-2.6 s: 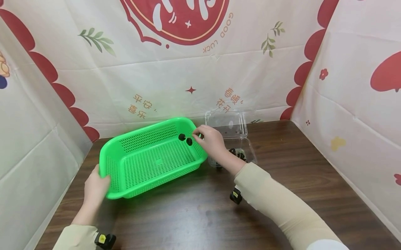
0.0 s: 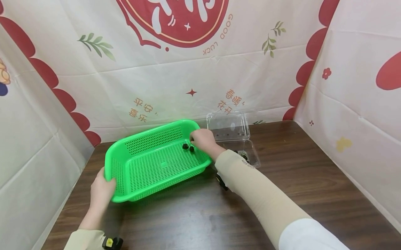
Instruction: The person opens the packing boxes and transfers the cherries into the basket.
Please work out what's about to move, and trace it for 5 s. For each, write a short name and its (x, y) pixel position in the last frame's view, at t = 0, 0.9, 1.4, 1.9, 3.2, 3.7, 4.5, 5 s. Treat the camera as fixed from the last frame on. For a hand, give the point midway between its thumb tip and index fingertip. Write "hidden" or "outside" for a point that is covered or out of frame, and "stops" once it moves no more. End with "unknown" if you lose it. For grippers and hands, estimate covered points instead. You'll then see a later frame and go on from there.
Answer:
right hand: (202, 139) (202, 140) (201, 142) (196, 139) (222, 143) (234, 147) (250, 154) (253, 156)

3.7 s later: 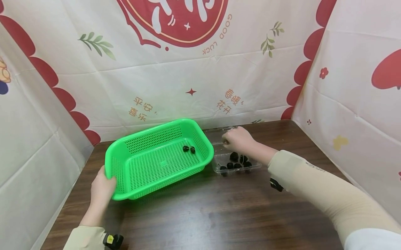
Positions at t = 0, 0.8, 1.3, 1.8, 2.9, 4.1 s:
pair of dark cherries: (239, 158) (239, 158) (239, 158) (241, 158) (230, 144) (210, 135)
right hand: (233, 146) (249, 153) (252, 154) (252, 151) (243, 137) (219, 127)

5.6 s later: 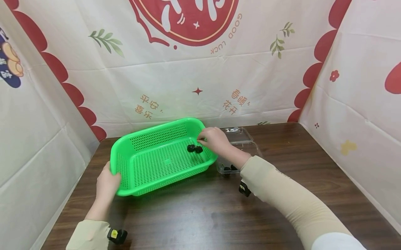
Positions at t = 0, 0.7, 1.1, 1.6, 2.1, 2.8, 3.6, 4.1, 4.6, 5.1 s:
pair of dark cherries: (195, 149) (192, 153) (192, 157) (194, 158) stops
right hand: (203, 142) (200, 146) (199, 149) (207, 150) (207, 151) (205, 152) (205, 143) (216, 142) (227, 147) (242, 151)

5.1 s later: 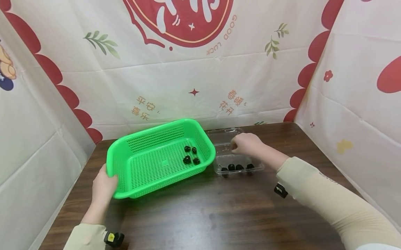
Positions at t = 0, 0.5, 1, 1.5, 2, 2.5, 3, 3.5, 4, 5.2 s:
pair of dark cherries: (244, 167) (244, 167) (244, 167) (244, 167) (242, 166) (239, 158) (235, 147) (226, 137) (212, 134) (179, 152)
right hand: (239, 152) (247, 155) (251, 155) (253, 157) (252, 156) (250, 150) (248, 140) (240, 131) (225, 128) (193, 148)

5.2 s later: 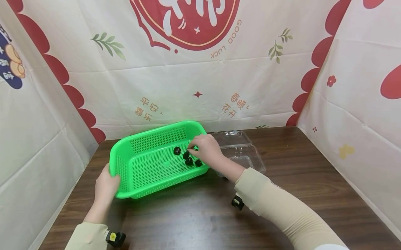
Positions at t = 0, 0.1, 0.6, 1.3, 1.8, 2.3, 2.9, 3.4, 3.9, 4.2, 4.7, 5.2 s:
pair of dark cherries: (182, 153) (181, 155) (177, 159) (178, 166) stops
right hand: (196, 149) (194, 150) (188, 156) (193, 163) (193, 164) (191, 165) (194, 157) (203, 152) (218, 152) (224, 154) (228, 160) (230, 165)

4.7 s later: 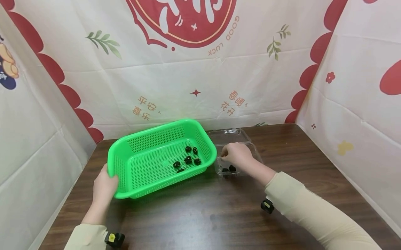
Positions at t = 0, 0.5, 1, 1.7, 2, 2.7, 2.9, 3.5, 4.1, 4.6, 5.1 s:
pair of dark cherries: (229, 169) (229, 169) (229, 169) (229, 169) (229, 169) (227, 171) (227, 171) (229, 171) (227, 165) (228, 160) (227, 152)
right hand: (227, 159) (229, 163) (231, 163) (231, 163) (229, 164) (229, 164) (229, 164) (234, 161) (237, 158) (235, 153) (236, 145)

